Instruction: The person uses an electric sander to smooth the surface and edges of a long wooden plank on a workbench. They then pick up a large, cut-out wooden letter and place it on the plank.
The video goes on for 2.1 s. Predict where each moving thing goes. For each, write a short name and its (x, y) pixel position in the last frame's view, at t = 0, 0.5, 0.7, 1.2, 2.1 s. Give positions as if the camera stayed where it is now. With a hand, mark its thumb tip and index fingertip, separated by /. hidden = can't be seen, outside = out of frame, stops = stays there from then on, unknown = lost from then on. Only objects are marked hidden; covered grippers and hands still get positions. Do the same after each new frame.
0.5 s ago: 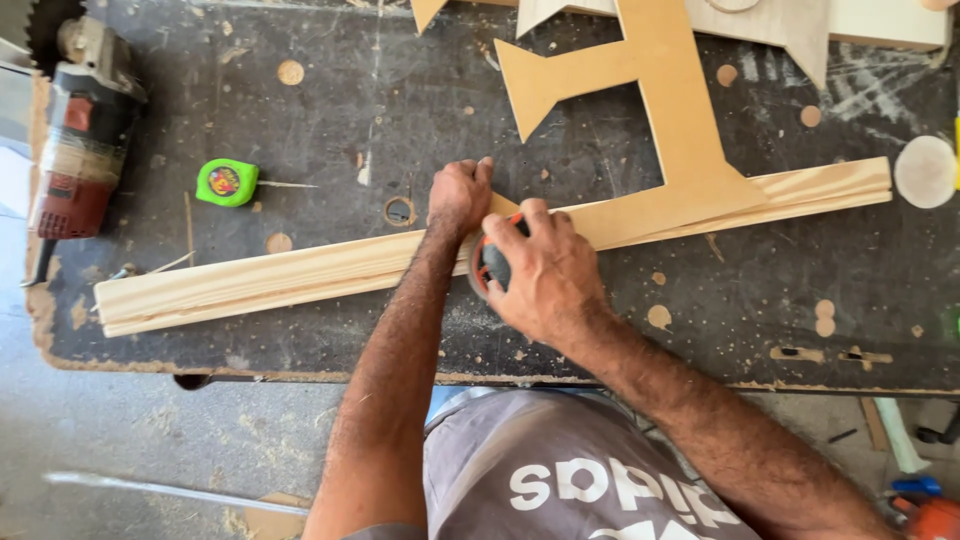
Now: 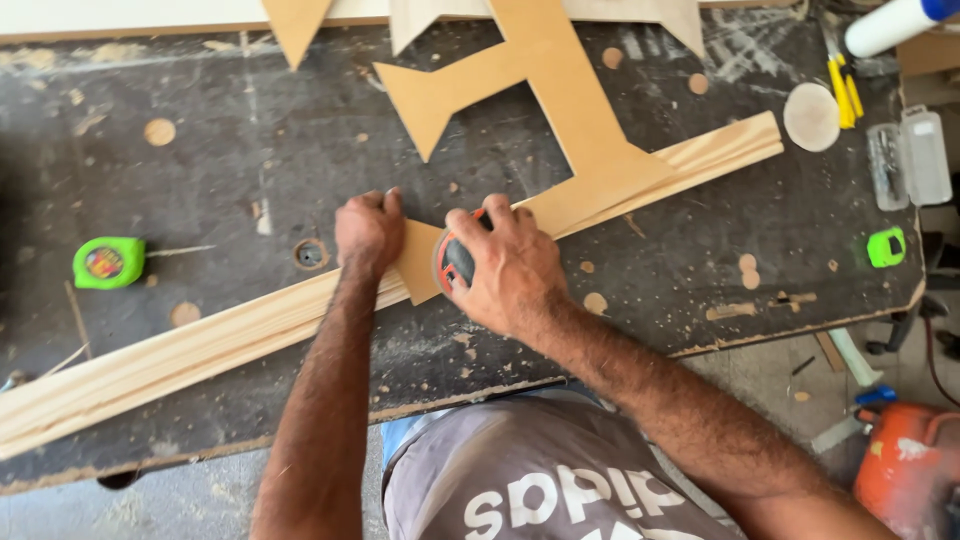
orange electric sander: (462, 260) (590, 207) (631, 186) (690, 160) (491, 241)
right hand: (462, 282)/(456, 222) (585, 205)/(604, 152) (627, 177)/(655, 124) (694, 140)/(720, 88) (494, 249)/(488, 191)

